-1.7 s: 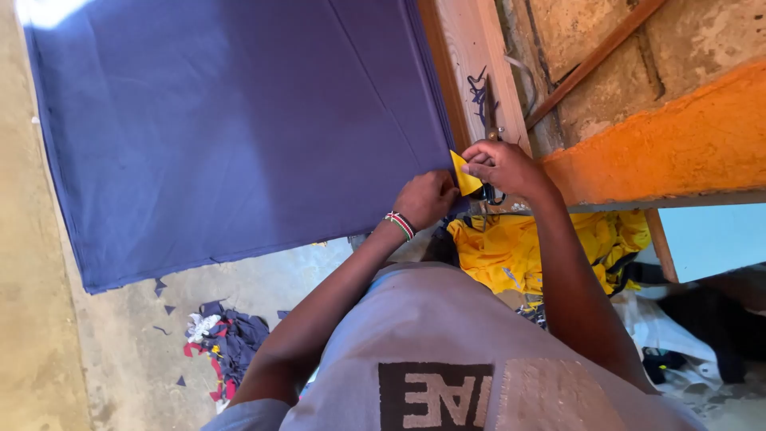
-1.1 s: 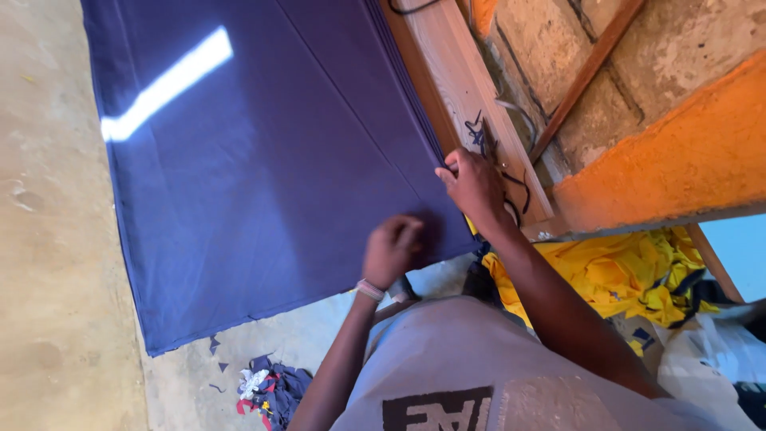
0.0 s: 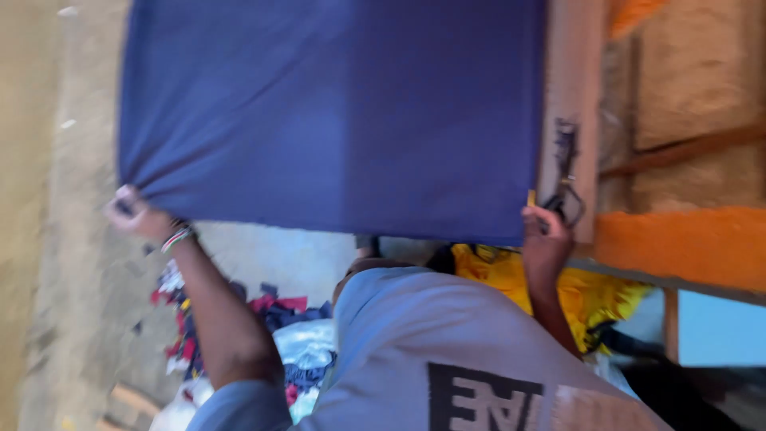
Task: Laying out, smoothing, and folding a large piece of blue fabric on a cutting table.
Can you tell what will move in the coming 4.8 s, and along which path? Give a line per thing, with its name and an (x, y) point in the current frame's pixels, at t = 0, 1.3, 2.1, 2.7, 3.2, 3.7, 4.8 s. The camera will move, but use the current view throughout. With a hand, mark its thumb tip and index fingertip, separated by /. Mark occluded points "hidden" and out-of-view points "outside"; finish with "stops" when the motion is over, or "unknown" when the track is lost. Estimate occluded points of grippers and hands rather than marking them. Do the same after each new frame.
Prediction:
navy blue fabric sheet: (335, 96) (369, 24) outside outside outside outside outside
left hand: (120, 190)/(127, 198) (174, 153)/(131, 135) (175, 154)/(135, 134) (179, 156)/(140, 135) (176, 163)/(134, 141) (174, 157)/(135, 137) (131, 150)/(142, 138)
right hand: (529, 211)/(530, 209) (472, 121)/(495, 96) (498, 72)/(522, 47) outside outside (479, 27)/outside unknown

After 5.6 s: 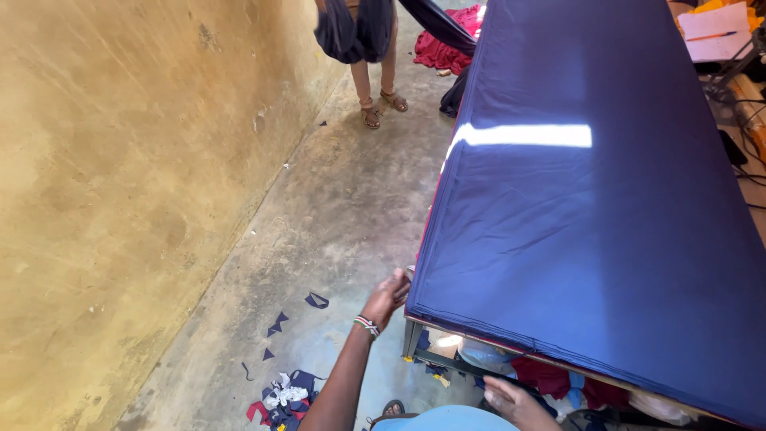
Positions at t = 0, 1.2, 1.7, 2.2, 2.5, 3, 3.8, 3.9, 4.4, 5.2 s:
navy blue fabric sheet: (359, 30) (373, 208) (337, 220) (330, 205) (333, 217) (370, 171) (358, 177) (355, 170) (323, 172) (329, 197)
left hand: (398, 270)/(409, 267) (361, 398)/(370, 378) (267, 379)/(249, 379) (222, 312)/(203, 321) (232, 287)/(232, 278) (358, 303)/(350, 296) (327, 311)/(328, 309) (339, 303)/(341, 305) (312, 315)/(293, 333) (242, 318)/(248, 322)
right hand: (486, 387)/(484, 378) (409, 345)/(412, 324) (419, 416)/(409, 413) (442, 418)/(430, 406) (375, 414)/(365, 409) (356, 411)/(380, 407) (372, 331)/(385, 345) (350, 345)/(353, 341) (316, 353)/(326, 366) (354, 347)/(357, 349)

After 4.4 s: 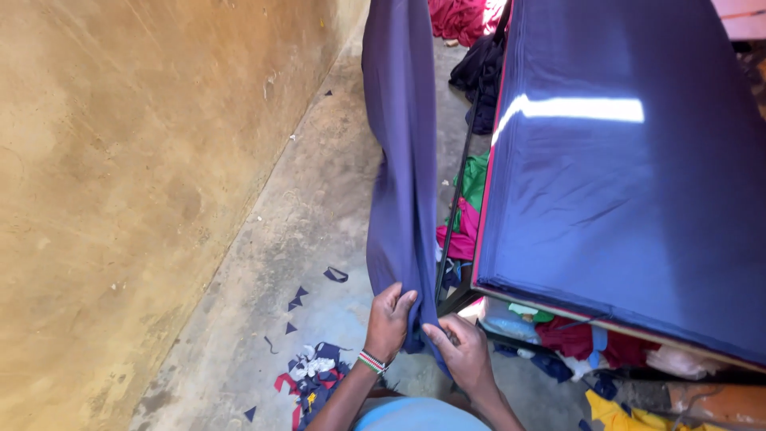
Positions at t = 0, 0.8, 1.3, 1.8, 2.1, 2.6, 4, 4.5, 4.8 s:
navy blue fabric sheet: (402, 144) (411, 171) (403, 152) (417, 155) (421, 172) (431, 184) (248, 54) (252, 63) (318, 91)
left hand: (413, 290)/(397, 308) (352, 294)/(357, 298) (408, 298)/(410, 310) (406, 288)/(414, 293) (404, 286)/(411, 284) (406, 280)/(414, 283) unknown
right hand: (428, 327)/(436, 339) (467, 320)/(464, 322) (425, 314)/(423, 313) (419, 308)/(415, 302) (414, 305)/(414, 304) (412, 301)/(411, 304) (378, 294)/(374, 296) (414, 278)/(412, 282) (461, 286)/(458, 292)

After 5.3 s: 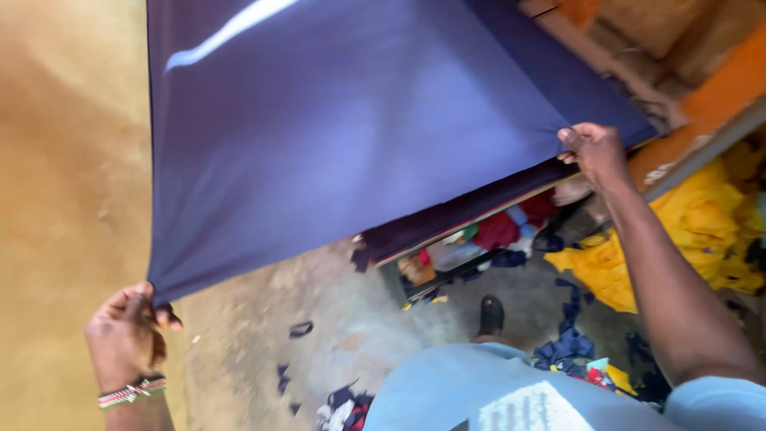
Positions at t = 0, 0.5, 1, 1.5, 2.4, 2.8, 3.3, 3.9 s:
navy blue fabric sheet: (341, 102) (447, 83) (432, 66) (459, 100) (447, 86) (449, 108) (468, 109) (470, 98)
left hand: (147, 286)/(155, 291) (329, 228)/(329, 235) (325, 241)/(327, 249) (347, 235)/(344, 240) (343, 248)/(340, 251) (339, 251)/(331, 258) (365, 220)/(350, 209) (368, 204)/(350, 188)
right hand: (563, 132)/(570, 137) (625, 108)/(631, 111) (619, 110)/(626, 109) (623, 118)/(632, 119) (631, 121)/(638, 124) (620, 128)/(630, 126) (625, 128)/(634, 127) (636, 122)/(637, 113)

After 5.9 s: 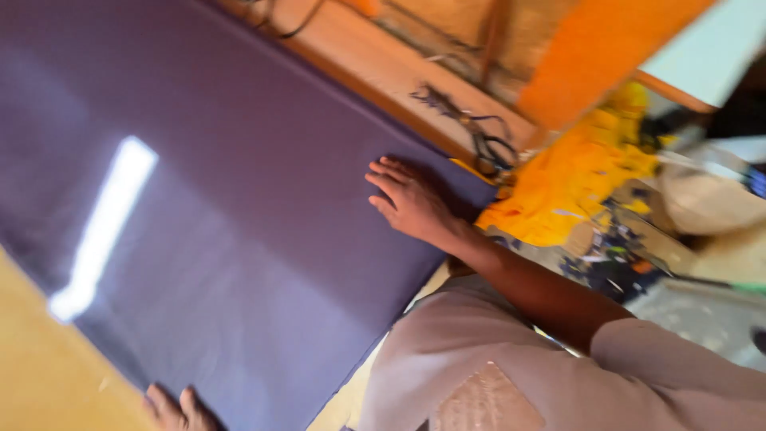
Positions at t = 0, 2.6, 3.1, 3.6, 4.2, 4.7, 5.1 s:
navy blue fabric sheet: (209, 204) (203, 145) (191, 159) (161, 227) (200, 231) (152, 266) (55, 314)
right hand: (369, 198)/(366, 176) (345, 141)/(339, 114) (387, 172)/(378, 145) (382, 186)/(370, 166) (419, 171)/(404, 146) (331, 267)/(310, 229) outside

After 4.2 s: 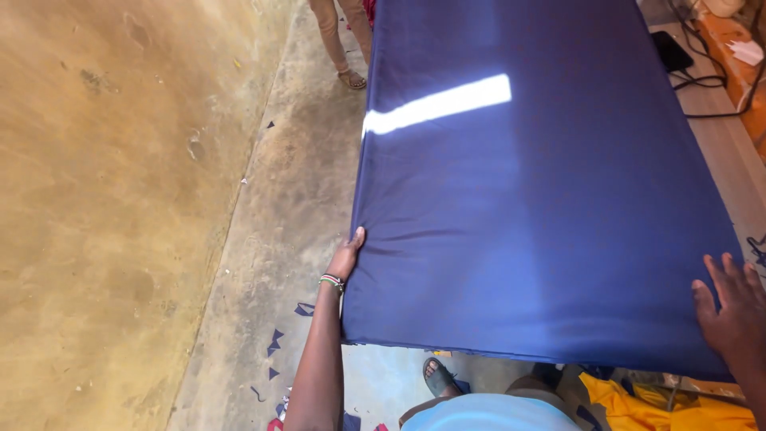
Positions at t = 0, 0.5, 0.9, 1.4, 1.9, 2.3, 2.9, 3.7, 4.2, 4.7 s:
navy blue fabric sheet: (527, 156) (510, 143) (486, 109) (411, 123) (384, 131) (317, 173) stops
navy blue fabric sheet: hidden hidden hidden (207, 63) (207, 63) (207, 63) (261, 156) (254, 175) (214, 177) (231, 195)
left hand: (362, 228)/(363, 225) (361, 228)/(366, 221) (359, 225)/(362, 220) (364, 230)/(356, 224) (341, 248)/(348, 235) (163, 223)/(198, 212) (293, 308)/(294, 281) (168, 281)/(164, 266) (74, 276)/(91, 255) (172, 302)/(180, 297)
right hand: (698, 286)/(709, 257) (555, 269)/(579, 230) (364, 337)/(366, 286) (376, 340)/(373, 288) (334, 336)/(345, 300) (333, 192)/(344, 172) (295, 264)/(294, 266) (335, 269)/(334, 264) (318, 283)/(323, 274) (220, 354)/(236, 346)

